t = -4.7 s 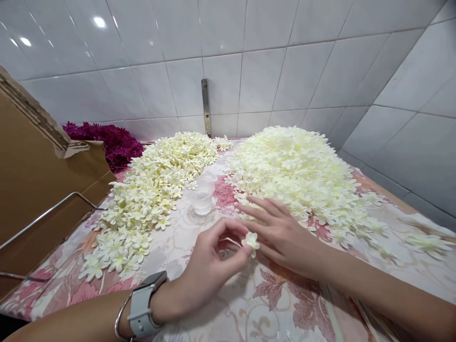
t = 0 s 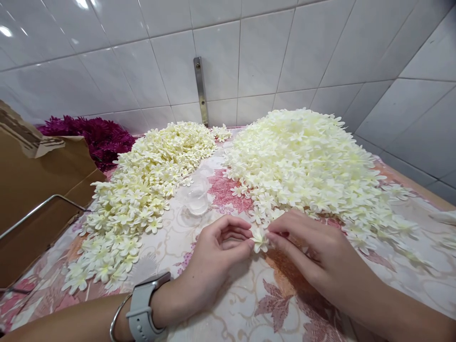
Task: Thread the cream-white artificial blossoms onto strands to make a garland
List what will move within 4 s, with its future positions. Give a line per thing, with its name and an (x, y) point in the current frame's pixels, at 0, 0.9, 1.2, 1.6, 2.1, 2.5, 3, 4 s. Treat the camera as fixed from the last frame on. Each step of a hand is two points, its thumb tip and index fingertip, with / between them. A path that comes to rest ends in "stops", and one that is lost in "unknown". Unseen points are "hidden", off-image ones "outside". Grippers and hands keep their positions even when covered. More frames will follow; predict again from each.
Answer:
left hand: (258, 242)/(252, 231) (264, 246)/(255, 233) (266, 249)/(258, 235) (266, 244)/(257, 236) (260, 232)/(252, 230) (266, 242)/(253, 235) (269, 250)/(258, 230) (259, 241)/(250, 231)
right hand: (277, 229)/(274, 238) (270, 239)/(268, 246) (267, 237)/(269, 250) (264, 233)/(266, 247) (264, 246)/(261, 239) (275, 234)/(270, 245) (264, 240)/(267, 256) (265, 236)/(268, 251)

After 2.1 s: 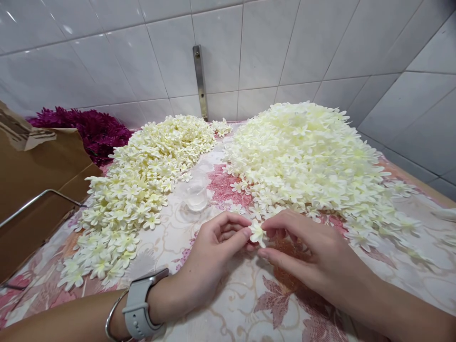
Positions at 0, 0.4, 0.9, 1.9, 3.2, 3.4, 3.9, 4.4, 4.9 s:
cream-white artificial blossom: (258, 233) (261, 230) (258, 233) (261, 232) (261, 227) (262, 234) (261, 233) (260, 228) (249, 225)
left hand: (261, 229)/(253, 227) (267, 239)/(253, 232) (270, 247)/(258, 227) (260, 238)/(251, 228) (259, 235)/(253, 232) (264, 241)/(265, 240) (259, 236)/(263, 241) (257, 232)/(258, 232) (247, 218)/(243, 219)
right hand: (265, 243)/(261, 236) (276, 231)/(271, 242) (265, 237)/(268, 254) (266, 233)/(269, 248) (271, 229)/(275, 244) (265, 238)/(268, 253) (269, 235)/(268, 244) (271, 227)/(284, 242) (278, 216)/(286, 220)

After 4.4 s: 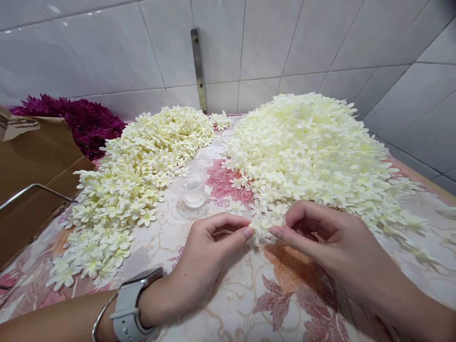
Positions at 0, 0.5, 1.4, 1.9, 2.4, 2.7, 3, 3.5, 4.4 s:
cream-white artificial blossom: (261, 227) (249, 223) (265, 230) (261, 227) (263, 232) (262, 231) (258, 225) hidden hidden
left hand: (257, 231)/(259, 231) (247, 216)/(243, 217) (264, 238)/(267, 238) (259, 231)/(259, 231) (265, 238)/(265, 242) (258, 231)/(259, 238) (254, 227)/(252, 227) (226, 208)/(250, 197) (136, 181)/(138, 186)
right hand: (273, 226)/(286, 241) (280, 214)/(289, 218) (275, 235)/(272, 247) (286, 217)/(286, 220) (270, 237)/(278, 259) (271, 235)/(283, 258) (310, 190)/(304, 190) (256, 228)/(248, 234) (285, 201)/(274, 204)

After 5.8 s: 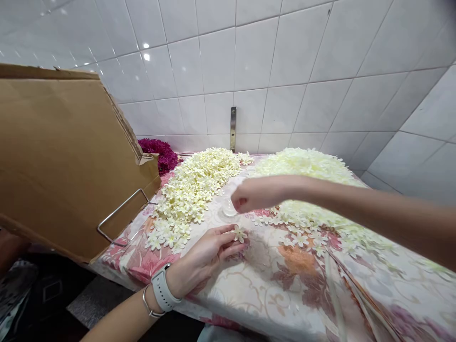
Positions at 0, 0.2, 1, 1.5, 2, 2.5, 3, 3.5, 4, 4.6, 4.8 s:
cream-white artificial blossom: (241, 233) (250, 228) (265, 258) (261, 237) (265, 219) (260, 214) (265, 213) (265, 206) (273, 206) (273, 208) (275, 211)
left hand: (241, 234)/(244, 227) (257, 229)/(259, 223) (268, 248)/(269, 227) (264, 231)/(263, 221) (265, 221)/(260, 221) (264, 220)/(267, 224) (269, 215)/(275, 225) (268, 209)/(269, 218) (269, 202)/(265, 219) (276, 210)/(276, 220) (273, 208)/(271, 220)
right hand: (242, 209)/(241, 214) (257, 233)/(257, 235) (270, 226)/(261, 226) (268, 230)/(263, 232) (272, 224)/(268, 228) (271, 222)/(263, 217) (274, 221)/(264, 217) (271, 210)/(265, 202) (277, 209)/(278, 219) (277, 211)/(270, 211) (273, 214)/(278, 219)

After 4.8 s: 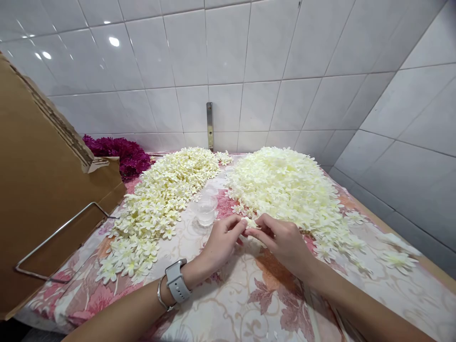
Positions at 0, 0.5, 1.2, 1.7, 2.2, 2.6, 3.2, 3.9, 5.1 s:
left hand: (249, 220)/(247, 233) (246, 221)/(250, 233) (248, 218)/(249, 228) (249, 221)/(249, 222) (248, 221)/(246, 222) (251, 222)/(244, 222) (252, 224)/(248, 221) stops
right hand: (249, 227)/(255, 231) (252, 227)/(241, 220) (257, 221)/(260, 234) (257, 226)/(242, 218) (255, 218)/(259, 213) (261, 216)/(257, 217) (257, 220)/(255, 225) (257, 218)/(258, 218) (257, 218)/(256, 224)

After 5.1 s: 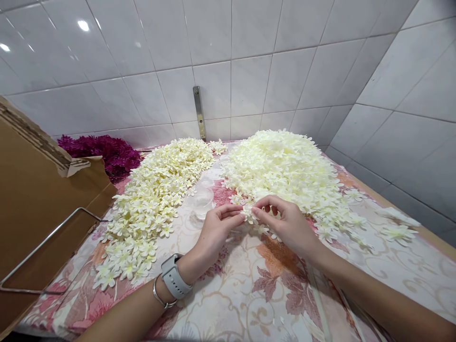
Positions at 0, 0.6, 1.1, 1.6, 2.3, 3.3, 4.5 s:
right hand: (254, 207)/(254, 214) (258, 205)/(259, 210) (253, 210)/(251, 216) (255, 203)/(259, 209) (273, 194)/(263, 189) (272, 197)/(266, 199) (260, 202)/(258, 197)

